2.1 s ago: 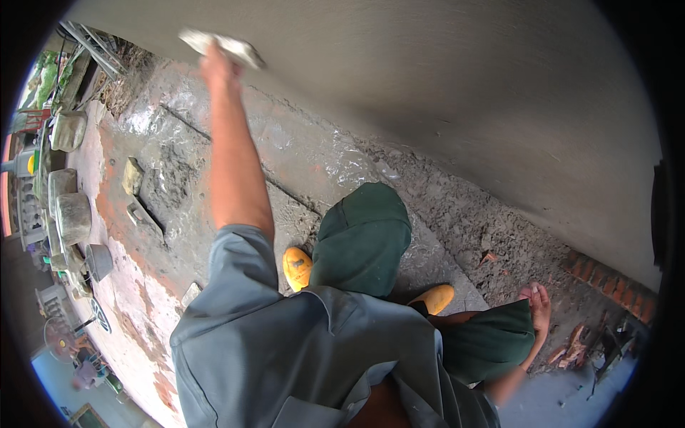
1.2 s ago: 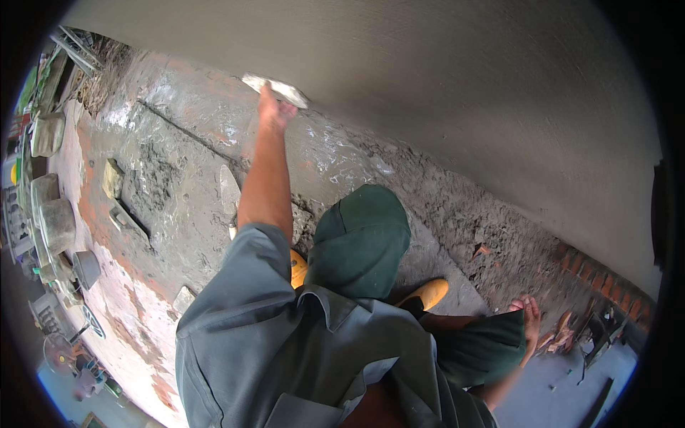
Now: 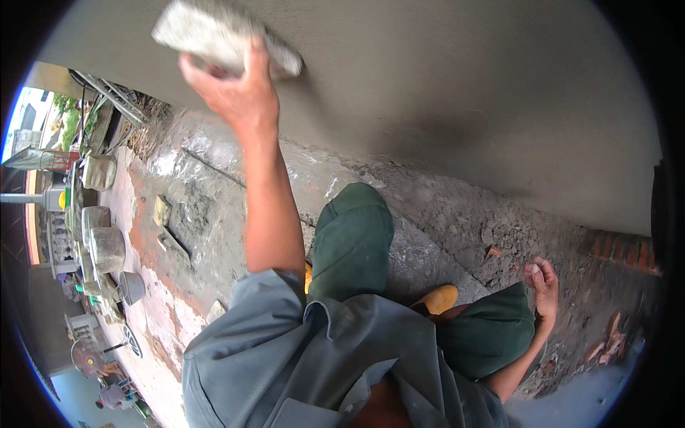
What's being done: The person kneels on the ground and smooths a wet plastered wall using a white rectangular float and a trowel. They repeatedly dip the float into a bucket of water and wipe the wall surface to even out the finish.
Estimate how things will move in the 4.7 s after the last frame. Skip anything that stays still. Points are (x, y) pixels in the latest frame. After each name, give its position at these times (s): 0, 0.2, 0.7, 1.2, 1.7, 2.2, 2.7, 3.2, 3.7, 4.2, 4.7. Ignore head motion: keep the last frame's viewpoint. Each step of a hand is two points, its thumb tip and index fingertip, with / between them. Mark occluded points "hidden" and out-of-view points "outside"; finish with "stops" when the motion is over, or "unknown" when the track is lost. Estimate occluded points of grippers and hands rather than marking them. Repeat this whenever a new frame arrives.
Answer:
white rectangular foam float: (223, 40) (305, 121) (378, 37) (536, 63) (594, 91) (571, 189) (576, 218) (507, 269) stops
left hand: (255, 46)/(186, 61) (300, 113)/(297, 125) (390, 70)/(309, 43) (494, 138)/(485, 59) (509, 142)/(520, 85) (389, 190)/(397, 171) (395, 211)/(405, 191) (367, 222)/(378, 198) (271, 188)/(261, 169) (258, 247)/(239, 221) (248, 293)/(243, 283)
right hand: (536, 267)/(532, 262) (532, 270)/(530, 264) (529, 255)/(535, 247) (499, 133)/(565, 98) (553, 124)/(624, 135) (576, 189)/(573, 196) (579, 215)/(576, 228) (522, 259)/(529, 274) (513, 232)/(514, 229) (499, 244)/(498, 246) (512, 293)/(511, 296)

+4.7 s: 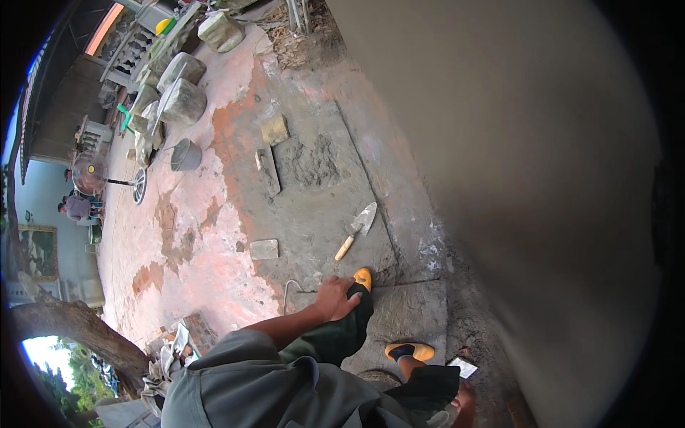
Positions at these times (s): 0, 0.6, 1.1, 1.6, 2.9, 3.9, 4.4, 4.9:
left hand: (358, 297)/(351, 282) (276, 321)/(274, 318) (243, 362)/(244, 357) (201, 343)/(207, 344) (150, 208)/(152, 213) (158, 103)/(159, 106) (189, 44)/(191, 48) (224, 9)/(224, 11)
right hand: (459, 382)/(457, 383) (466, 410)/(470, 404) (456, 414)/(458, 410) (372, 305)/(387, 297) (238, 119)/(249, 125) (237, 37)/(244, 40) (212, 51)/(212, 58) (230, 41)/(233, 46)

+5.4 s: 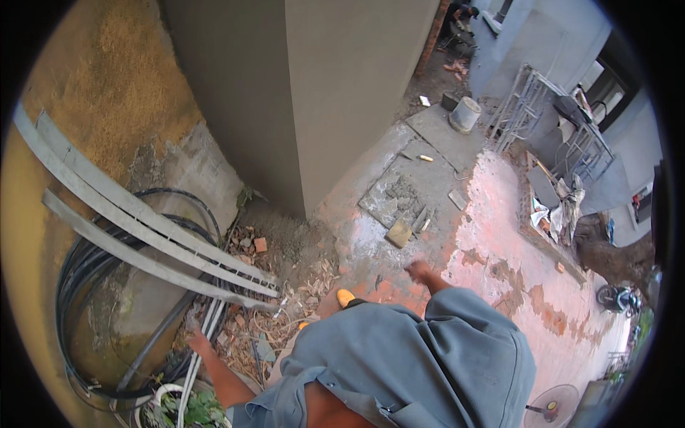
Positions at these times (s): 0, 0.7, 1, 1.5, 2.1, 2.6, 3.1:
long aluminium straightedge: (144, 263) (144, 263) (140, 256) (142, 255) (140, 254) (139, 281) (150, 291)
left hand: (194, 324)/(189, 336) (159, 256)/(147, 273) (158, 252)/(147, 267) (152, 247)/(143, 265) (152, 249)/(146, 263) (152, 275)/(147, 286) (184, 289)/(176, 299)
right hand: (403, 275)/(409, 274) (403, 317)/(406, 319) (400, 318)/(402, 319) (403, 323)/(404, 326) (400, 325)/(401, 326) (399, 329)/(400, 331) (424, 313)/(423, 314)

